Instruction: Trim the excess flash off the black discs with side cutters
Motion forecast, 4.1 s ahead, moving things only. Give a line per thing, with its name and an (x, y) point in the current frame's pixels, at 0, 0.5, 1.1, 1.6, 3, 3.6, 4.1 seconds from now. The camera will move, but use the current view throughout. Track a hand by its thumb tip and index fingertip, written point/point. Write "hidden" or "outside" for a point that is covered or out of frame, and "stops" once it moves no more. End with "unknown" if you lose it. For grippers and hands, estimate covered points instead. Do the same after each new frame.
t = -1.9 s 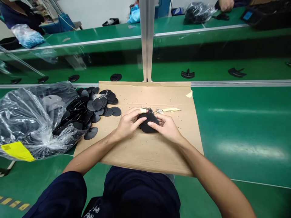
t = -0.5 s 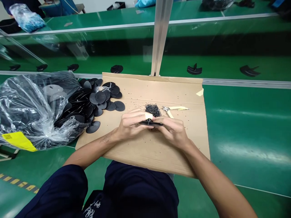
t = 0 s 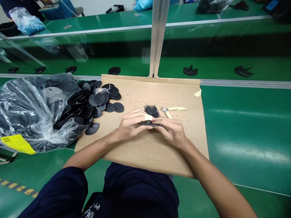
cream-handled side cutters: (170, 111) (170, 112) (165, 115) (160, 120) (160, 118) (153, 125) (163, 117)
black disc assembly: (151, 124) (143, 114) (141, 117) (144, 120) (146, 118) (147, 115) (146, 117)
left hand: (153, 127)/(156, 119) (145, 114)/(148, 110) (148, 118)/(147, 112) (148, 120)/(148, 115) (148, 117)/(149, 113) (146, 115)/(146, 110) (146, 116)/(146, 112)
right hand: (154, 124)/(149, 124) (163, 118)/(167, 104) (160, 117)/(158, 107) (156, 123)/(153, 112) (157, 119)/(156, 112) (152, 127)/(150, 119) (162, 117)/(158, 108)

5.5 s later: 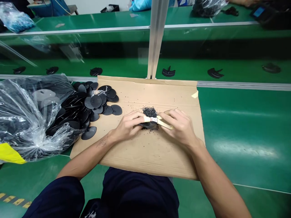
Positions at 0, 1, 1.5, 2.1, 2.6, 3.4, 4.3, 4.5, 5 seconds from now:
cream-handled side cutters: (161, 121) (174, 111) (173, 112) (173, 113) (174, 111) stops
black disc assembly: (147, 124) (131, 73) (126, 73) stops
black crescent-shaped plastic part: (169, 73) (169, 73) (169, 73) (169, 75) (183, 87) (161, 117) (158, 118) (151, 121) (152, 121)
black oval disc: (116, 110) (116, 110) (116, 110) (116, 110) (117, 109) (118, 109) (153, 126) (150, 124) (147, 121)
left hand: (143, 121)/(150, 120) (133, 69)/(131, 67) (164, 66)/(162, 65) (178, 74)/(174, 69) (181, 82)/(183, 81) (111, 110)/(115, 111) (149, 128)/(157, 125) (146, 121)/(148, 116) (148, 119)/(148, 116)
right hand: (160, 119)/(157, 115) (170, 112)/(171, 107) (167, 113)/(170, 109) (167, 115)/(171, 112) (187, 100)/(178, 95) (163, 110)/(160, 110) (156, 123)/(156, 120) (154, 124)/(155, 121) (152, 126)/(153, 121)

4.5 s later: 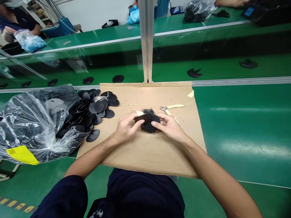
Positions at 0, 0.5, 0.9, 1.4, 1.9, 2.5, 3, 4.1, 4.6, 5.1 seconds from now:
cream-handled side cutters: (170, 110) (170, 110) (170, 110) (170, 110) (170, 110) (170, 110) (170, 110) (167, 109) (156, 119) (156, 121)
black crescent-shaped plastic part: (148, 120) (149, 121) (148, 121) (150, 124) (146, 125) (146, 127) (146, 127) (135, 119) (136, 119) (138, 121)
black oval disc: (149, 125) (146, 122) (146, 123) (149, 125) (146, 125) (146, 128) (146, 128) (136, 120) (136, 120) (138, 122)
left hand: (144, 120)/(145, 116) (146, 118)/(146, 116) (145, 117)/(146, 117) (147, 122)/(147, 121) (147, 128)/(151, 118) (146, 129)/(149, 122) (145, 129)/(150, 122) (142, 119)/(143, 114) (142, 119)/(143, 115) (143, 122)/(144, 118)
right hand: (150, 122)/(153, 121) (148, 125)/(151, 121) (147, 124)/(149, 121) (147, 124)/(150, 127) (150, 127)/(146, 126) (150, 128)/(143, 127) (150, 128)/(144, 129) (165, 111)/(166, 106) (152, 121)/(149, 114) (152, 124)/(149, 116)

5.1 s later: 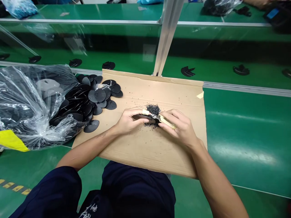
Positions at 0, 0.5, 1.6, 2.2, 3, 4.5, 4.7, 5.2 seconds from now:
cream-handled side cutters: (164, 121) (163, 122) (168, 121) (165, 122) (166, 120) (176, 113) stops
black crescent-shaped plastic part: (145, 119) (145, 121) (151, 118) (152, 120) (149, 120) (140, 69) (132, 67) (132, 67)
black oval disc: (144, 119) (144, 121) (150, 119) (151, 121) (148, 120) (141, 69) (132, 67) (132, 67)
left hand: (150, 120)/(151, 116) (150, 120)/(150, 116) (147, 118)/(152, 115) (149, 121)/(151, 116) (148, 121)/(151, 114) (137, 68)/(135, 65) (133, 60)/(132, 60) (178, 80)/(176, 80)
right hand: (159, 123)/(157, 114) (159, 122)/(156, 117) (163, 120)/(159, 114) (163, 118)/(159, 115) (165, 118)/(159, 116) (171, 112)/(172, 109) stops

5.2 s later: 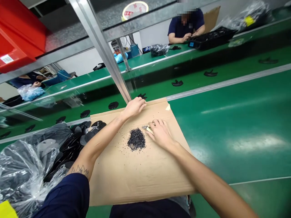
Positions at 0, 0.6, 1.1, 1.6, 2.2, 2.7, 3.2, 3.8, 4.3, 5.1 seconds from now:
black crescent-shaped plastic part: (142, 97) (143, 96) (142, 124) (141, 134) (131, 142) (129, 145) (133, 138) (133, 140) (132, 141) (130, 143)
black oval disc: hidden (95, 128) (95, 128) (100, 127) (122, 142) (119, 136) (121, 139) (123, 141) stops
left hand: (144, 103)/(143, 103) (145, 94)/(146, 91) (138, 124)/(139, 123) (98, 124)/(101, 123) (125, 138)/(133, 132) (125, 133)/(129, 133) (127, 137)/(127, 135) (129, 138)/(129, 135) (129, 138)/(131, 138) (131, 143)/(131, 138)
right hand: (146, 130)/(148, 126) (148, 130)/(150, 126) (140, 125)/(135, 124) (135, 128)/(136, 129) (131, 143)/(132, 142) (129, 145)/(128, 142) (130, 140)/(132, 136) (129, 142)/(132, 139) (129, 142)/(133, 140) (131, 143)/(133, 144)

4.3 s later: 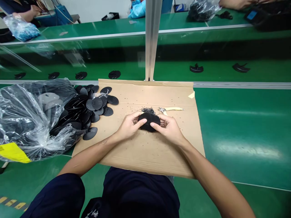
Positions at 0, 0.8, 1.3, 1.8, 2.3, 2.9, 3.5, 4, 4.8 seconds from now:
black crescent-shaped plastic part: (152, 122) (149, 123) (147, 126) (147, 128) (147, 125) (142, 124) (142, 126) (145, 127) (140, 126)
black oval disc: (145, 121) (147, 123) (144, 127) (145, 128) (145, 125) (141, 124) (145, 130) (143, 131) (123, 149)
left hand: (148, 118)/(147, 118) (150, 124)/(150, 119) (148, 128)/(150, 121) (149, 128)/(150, 123) (148, 128)/(152, 120) (148, 126)/(149, 120) (143, 124)/(149, 122) (141, 123)/(151, 121) (136, 122)/(143, 123)
right hand: (149, 122)/(151, 121) (149, 123)/(148, 124) (150, 126)/(145, 127) (149, 127)/(146, 129) (149, 126)/(147, 124) (152, 126)/(146, 126) (154, 127)/(152, 129) (157, 126)/(157, 129) (152, 133)/(157, 134)

